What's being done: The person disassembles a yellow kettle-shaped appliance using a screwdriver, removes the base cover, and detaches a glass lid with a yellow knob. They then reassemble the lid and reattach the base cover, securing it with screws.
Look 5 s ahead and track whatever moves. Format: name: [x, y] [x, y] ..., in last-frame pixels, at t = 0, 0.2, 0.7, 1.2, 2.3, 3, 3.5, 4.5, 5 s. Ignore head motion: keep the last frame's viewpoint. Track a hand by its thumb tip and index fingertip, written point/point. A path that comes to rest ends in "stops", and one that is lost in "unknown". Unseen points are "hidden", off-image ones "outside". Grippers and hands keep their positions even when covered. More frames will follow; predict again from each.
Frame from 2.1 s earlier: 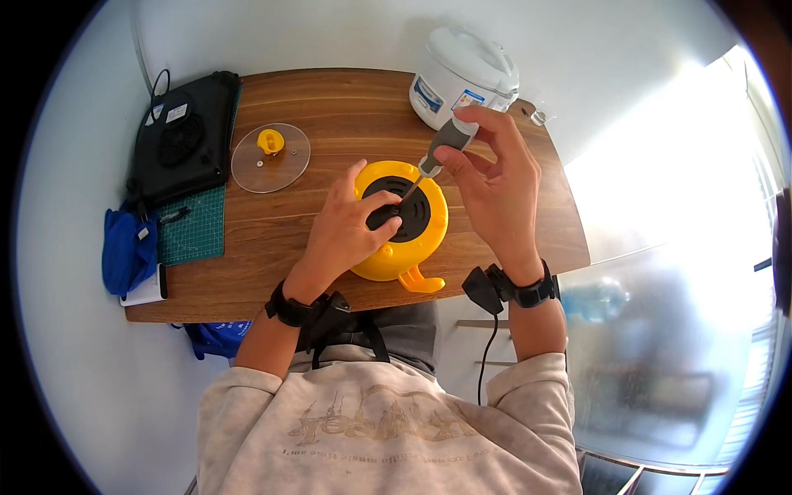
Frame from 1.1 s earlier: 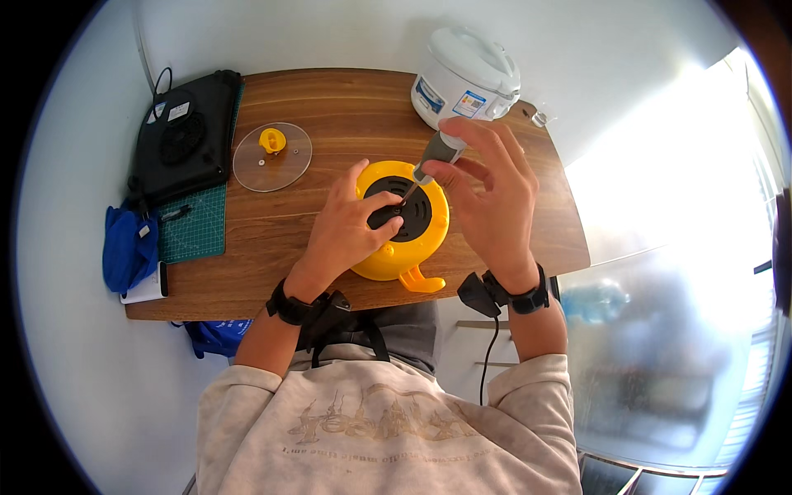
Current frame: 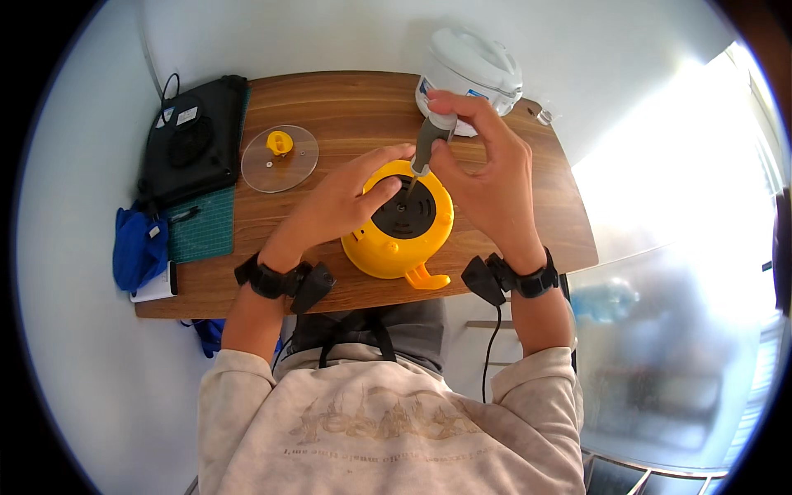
left hand: [396, 185]/[407, 156] [414, 183]/[431, 154] [433, 187]/[423, 152] [430, 172]/[427, 146] [421, 185]/[424, 163] [430, 178]/[415, 145] [421, 195]/[413, 166] [413, 227]/[408, 190] [390, 205]/[398, 197]
right hand: [424, 146]/[436, 110] [430, 143]/[440, 109] [439, 142]/[446, 111] [437, 143]/[444, 115] [440, 138]/[455, 115] [425, 147]/[439, 109] [437, 143]/[451, 108] [427, 149]/[451, 110] [440, 146]/[449, 113]

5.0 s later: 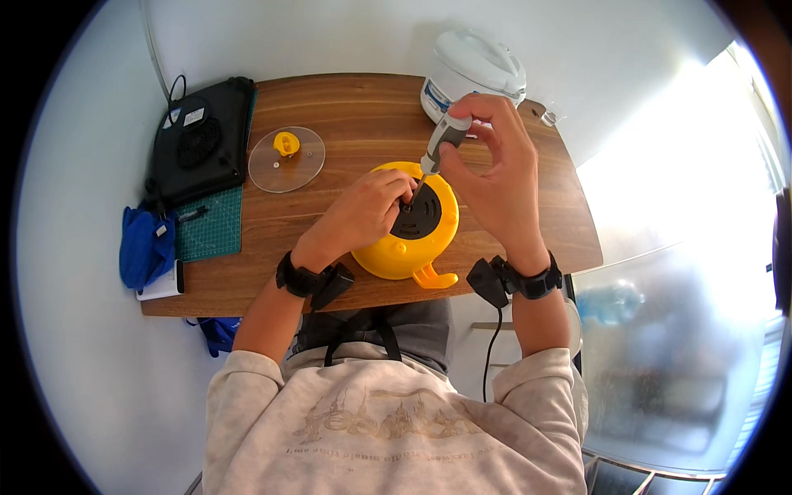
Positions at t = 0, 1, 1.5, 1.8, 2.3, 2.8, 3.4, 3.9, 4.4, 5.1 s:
grey and white screwdriver: [438, 148] [436, 154] [439, 156] [440, 154] [444, 155] [457, 158] [478, 162] [477, 162] [464, 159] [448, 161]
right hand: [446, 146]/[455, 113] [439, 153]/[446, 116] [444, 157]/[446, 116] [440, 160]/[442, 117] [447, 163]/[445, 113] [458, 166]/[460, 120] [481, 163]/[490, 119] [480, 164]/[492, 119] [467, 162]/[475, 119] [454, 154]/[457, 106]

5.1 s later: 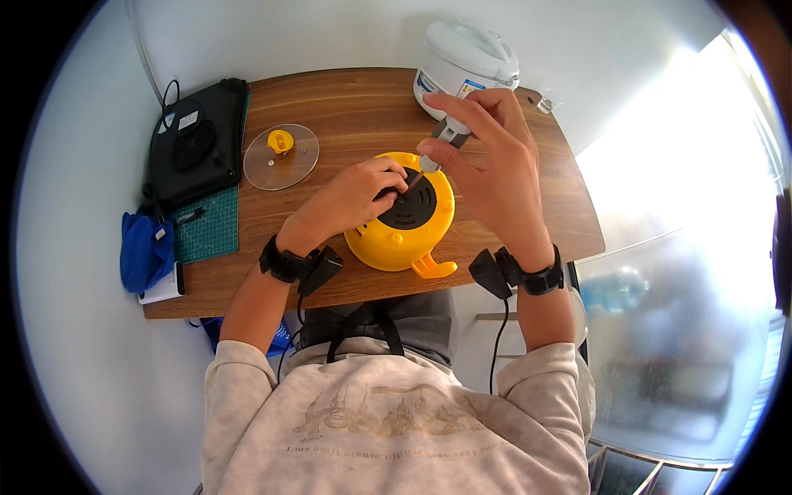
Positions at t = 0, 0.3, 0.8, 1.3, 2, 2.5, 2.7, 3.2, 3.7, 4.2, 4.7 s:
grey and white screwdriver: [438, 147] [434, 141] [424, 138] [429, 143] [430, 148] [434, 143] [436, 145] [445, 141] [457, 132] [472, 130] [469, 139]
small metal screw: [402, 198] [402, 198] [402, 198] [402, 198] [402, 198] [402, 198] [402, 198] [402, 198] [404, 189] [394, 187] [362, 191]
left hand: [393, 199]/[402, 190] [395, 200]/[403, 191] [412, 223]/[404, 180] [413, 224]/[402, 164] [412, 220]/[401, 164] [410, 222]/[400, 164] [410, 221]/[400, 165] [408, 222]/[404, 181] [406, 205]/[408, 176] [391, 184]/[392, 175] [360, 184]/[362, 176]
right hand: [444, 141]/[443, 91] [428, 143]/[440, 100] [432, 136]/[438, 96] [434, 138]/[445, 99] [440, 141]/[446, 102] [441, 143]/[445, 102] [435, 147]/[444, 105] [451, 143]/[455, 101] [468, 129]/[484, 87] [486, 127]/[506, 86] [484, 133]/[498, 97]

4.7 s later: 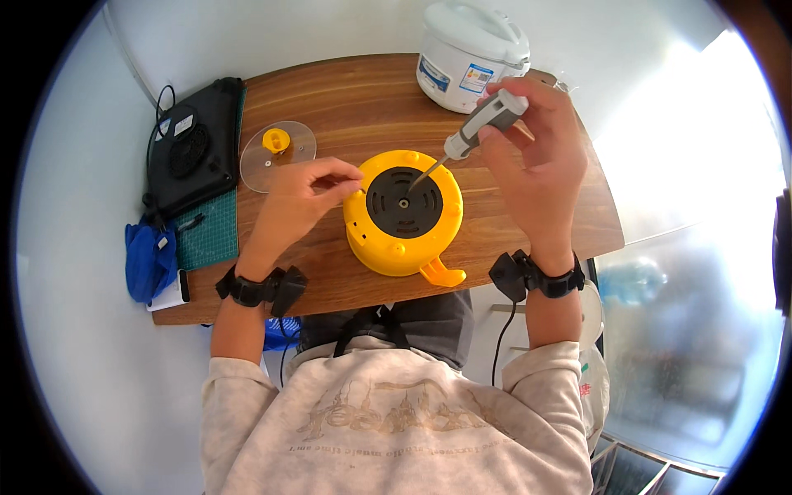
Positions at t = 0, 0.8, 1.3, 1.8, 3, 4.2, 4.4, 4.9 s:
grey and white screwdriver: [469, 136] [499, 143] [504, 146] [506, 150] [503, 153] [507, 190] [490, 193] [477, 191]
small metal screw: [363, 189] [401, 200] [400, 200] [399, 199] [398, 189] hidden hidden hidden
left hand: [354, 187]/[357, 178] [396, 197]/[400, 191] [394, 199]/[402, 190] [391, 200]/[399, 190] [391, 185]/[397, 181] [267, 229]/[260, 229] [270, 226]/[262, 227] [263, 221]/[259, 215]
right hand: [486, 129]/[502, 86] [518, 136]/[543, 95] [521, 141]/[546, 100] [523, 143]/[546, 104] [523, 146]/[545, 106] [534, 199]/[538, 214] [508, 205]/[519, 217] [484, 208]/[502, 208]

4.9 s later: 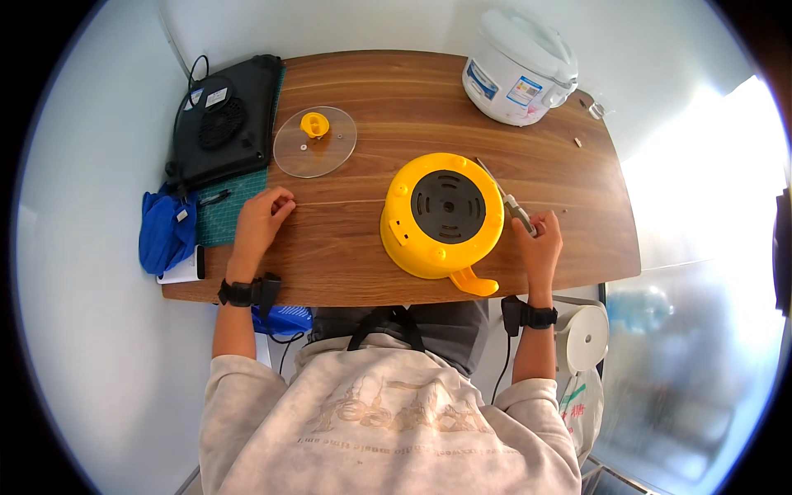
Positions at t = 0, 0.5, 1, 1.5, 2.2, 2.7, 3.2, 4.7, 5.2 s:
grey and white screwdriver: [511, 203] [508, 207] [562, 226] [554, 229] [547, 194] [547, 210] [560, 219] [533, 245] [514, 278]
round black vented base cover: [448, 207] [448, 207] [448, 207] [453, 206] [454, 207] [454, 205] [449, 184] [317, 212] [394, 187]
left hand: [292, 205]/[289, 198] [318, 195]/[317, 182] [460, 244]/[462, 175] [462, 245]/[468, 180] [461, 244]/[469, 184] [459, 243]/[474, 183] [445, 227]/[471, 162] [337, 238]/[315, 182] [403, 204]/[399, 169]
right hand: [516, 221]/[533, 222] [512, 227]/[523, 211] [571, 240]/[573, 221] [570, 249]/[561, 227] [555, 205]/[542, 183] [546, 223]/[541, 201] [562, 234]/[560, 211] [526, 254]/[526, 229] [494, 284]/[502, 273]

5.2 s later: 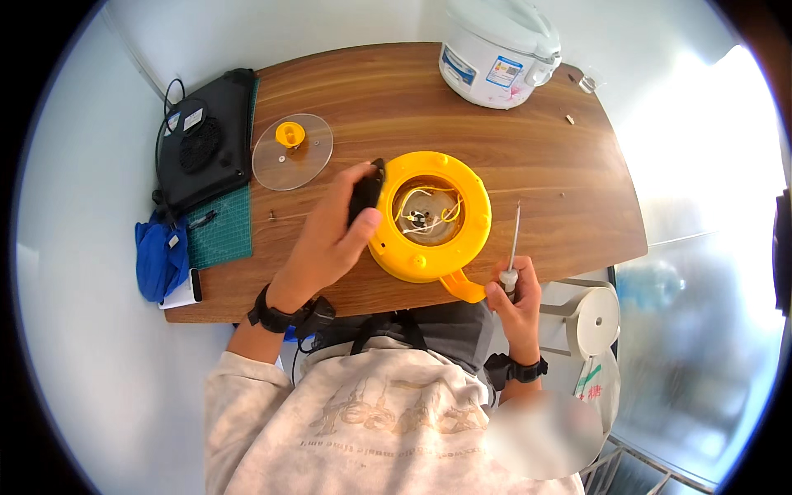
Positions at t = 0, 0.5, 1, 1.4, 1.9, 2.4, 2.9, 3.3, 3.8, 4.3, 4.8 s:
grey and white screwdriver: [509, 273] [492, 278] [522, 265] [498, 238] [496, 231] [496, 238] [494, 232] [482, 227] [485, 231] [489, 229] [466, 218]
round black vented base cover: [366, 194] [339, 218] [335, 222] [345, 217] stops
left hand: [378, 211]/[372, 172] [321, 186]/[331, 196] [329, 192]/[325, 184] [429, 153]/[430, 148] [442, 163]/[450, 168] [442, 162]/[450, 165] [437, 158]/[446, 162] [436, 158]/[445, 163] [439, 160]/[447, 164] stops
right hand: [488, 282]/[496, 268] [482, 286]/[483, 271] [525, 276]/[527, 251] [512, 248]/[502, 228] [506, 241]/[497, 224] [502, 245]/[492, 227] [501, 238]/[490, 219] [491, 232]/[478, 219] [490, 235]/[480, 222] [499, 235]/[483, 218] [477, 224]/[468, 216]

